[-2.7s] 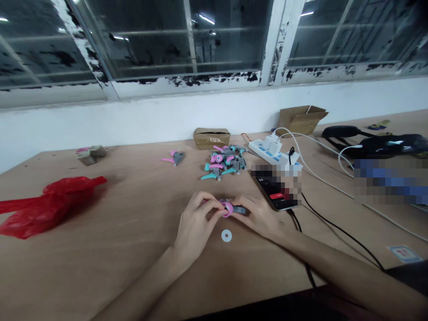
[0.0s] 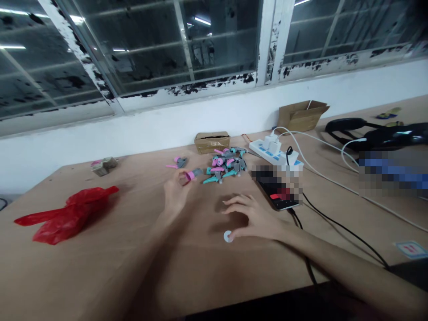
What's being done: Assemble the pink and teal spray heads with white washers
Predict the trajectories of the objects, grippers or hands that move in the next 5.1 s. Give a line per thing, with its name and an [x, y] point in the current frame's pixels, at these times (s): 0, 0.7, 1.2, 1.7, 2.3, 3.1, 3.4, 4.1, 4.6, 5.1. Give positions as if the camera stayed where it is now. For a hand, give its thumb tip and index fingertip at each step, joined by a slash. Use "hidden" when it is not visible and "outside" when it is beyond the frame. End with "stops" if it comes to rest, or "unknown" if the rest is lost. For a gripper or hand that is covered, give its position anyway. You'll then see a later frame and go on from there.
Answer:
pink and grey spray head: [193, 175] [229, 187] stops
pink and grey spray head: [179, 162] [179, 162] [179, 162] [184, 161] [190, 160] [223, 232] [223, 232] [225, 238] stops
white washer: [228, 236] [231, 214] [232, 200] [235, 198] [235, 195] [234, 209] [229, 225] [229, 230] stops
left hand: [195, 180]/[191, 173] [183, 168]/[178, 165] unknown
right hand: [231, 243]/[225, 217] [230, 215]/[230, 217] [234, 201]/[231, 201] [236, 199]/[233, 200] [237, 197]/[232, 197] [236, 208]/[234, 208] [232, 223]/[231, 221] [230, 227]/[226, 224] [234, 230]/[230, 227] [234, 236]/[230, 229]

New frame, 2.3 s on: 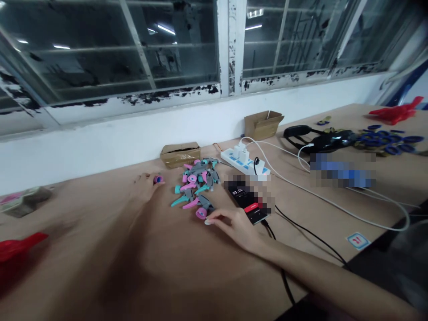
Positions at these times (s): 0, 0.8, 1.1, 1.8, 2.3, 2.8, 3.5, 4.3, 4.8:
pink and grey spray head: [158, 180] [192, 285] [191, 286] [196, 289] [193, 289] [195, 287] [195, 286] [189, 288] [187, 290]
white washer: [209, 222] [207, 241] [202, 267] [202, 274] [199, 273] [202, 271] [202, 269] hidden hidden
left hand: [162, 181]/[159, 176] [211, 273]/[205, 257] [212, 276]/[207, 250] [214, 283]/[211, 262] [212, 285]/[210, 259] [212, 283]/[210, 262] [213, 283]/[210, 270] [208, 281]/[205, 270] [205, 278]/[204, 262]
right hand: [211, 223]/[206, 223] [209, 240]/[207, 239] [206, 264]/[204, 261] [203, 270]/[198, 267] [208, 272]/[203, 269] [210, 278]/[204, 271] [206, 282]/[204, 269] [200, 283]/[200, 277] [197, 276]/[199, 270]

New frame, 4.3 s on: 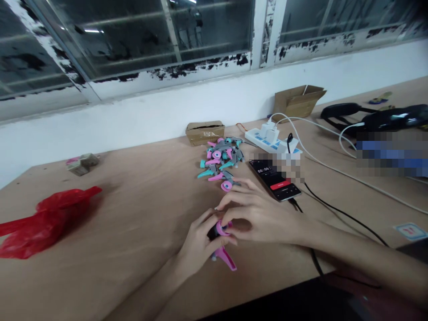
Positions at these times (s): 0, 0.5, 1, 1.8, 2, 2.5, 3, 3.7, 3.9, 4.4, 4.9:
pink and grey spray head: [220, 236] [219, 236] [216, 234] [214, 232] [211, 231] [212, 233] [208, 237] [213, 227] stops
left hand: [234, 237]/[230, 229] [230, 235]/[229, 222] [225, 233]/[225, 216] [228, 232]/[224, 219] [221, 227]/[219, 214] [223, 230]/[218, 219] [221, 240]/[212, 210] [211, 220]/[221, 206] [213, 221]/[223, 214] [217, 230]/[226, 223] [217, 223]/[223, 226]
right hand: [228, 235]/[227, 231] [225, 230]/[226, 227] [223, 229]/[222, 229] [221, 223]/[220, 225] [218, 220]/[217, 225] [222, 223]/[223, 220] [214, 225]/[201, 218] [211, 218]/[204, 217] [212, 217]/[204, 218] [212, 219]/[207, 215] [212, 222]/[206, 216]

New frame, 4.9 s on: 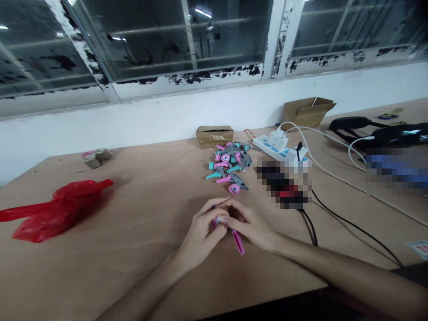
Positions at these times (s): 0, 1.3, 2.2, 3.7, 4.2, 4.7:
pink and grey spray head: [225, 225] [231, 210] [226, 207] [240, 224] [240, 228] [242, 229]
left hand: [225, 222]/[231, 225] [223, 215]/[225, 213] [217, 208]/[220, 207] [231, 231]/[231, 225] [233, 235]/[234, 225] [230, 233]/[237, 228]
right hand: [221, 219]/[215, 213] [229, 202]/[234, 203] [227, 210]/[219, 201] [225, 201]/[215, 215] [223, 205]/[220, 220] [225, 208]/[222, 218]

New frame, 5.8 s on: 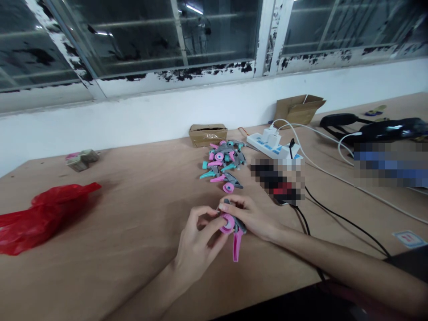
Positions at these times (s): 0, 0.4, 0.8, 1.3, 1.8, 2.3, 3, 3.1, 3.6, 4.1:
pink and grey spray head: [232, 226] [233, 224] [233, 223] [232, 222] [219, 220] [200, 187] [187, 177] stops
white washer: [227, 222] [227, 221] [226, 219] [226, 218] [213, 217] [198, 200] [181, 182] stops
left hand: [222, 228]/[227, 222] [222, 227]/[229, 221] [225, 227]/[230, 219] [225, 228]/[224, 217] [216, 223]/[214, 204] [197, 191]/[190, 184] [191, 181]/[180, 174] [195, 182]/[186, 172] [213, 185]/[215, 175] [204, 173]/[206, 173]
right hand: [220, 207]/[221, 214] [221, 204]/[223, 214] [221, 203]/[222, 214] [221, 201]/[222, 215] [226, 195]/[218, 210] [230, 186]/[229, 185] [229, 194]/[226, 182] [229, 193]/[226, 183] [226, 193]/[224, 183] [226, 192]/[228, 184]

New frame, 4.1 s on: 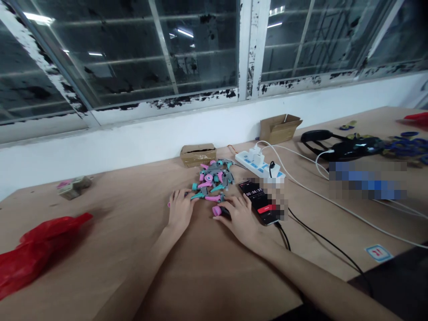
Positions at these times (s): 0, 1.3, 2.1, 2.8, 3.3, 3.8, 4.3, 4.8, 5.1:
pink and grey spray head: [219, 206] [204, 203] stops
teal and grey spray head: [203, 192] hidden [228, 207] [231, 206] [223, 211] [216, 229] [198, 219] [187, 214] [193, 215]
left hand: [196, 197]/[198, 197] [202, 223]/[210, 233] [194, 227]/[202, 237] [196, 227]/[201, 237] [197, 228]/[202, 236] [197, 233]/[200, 227] [182, 221]/[184, 219] [171, 215]/[173, 215] [177, 219]/[179, 217]

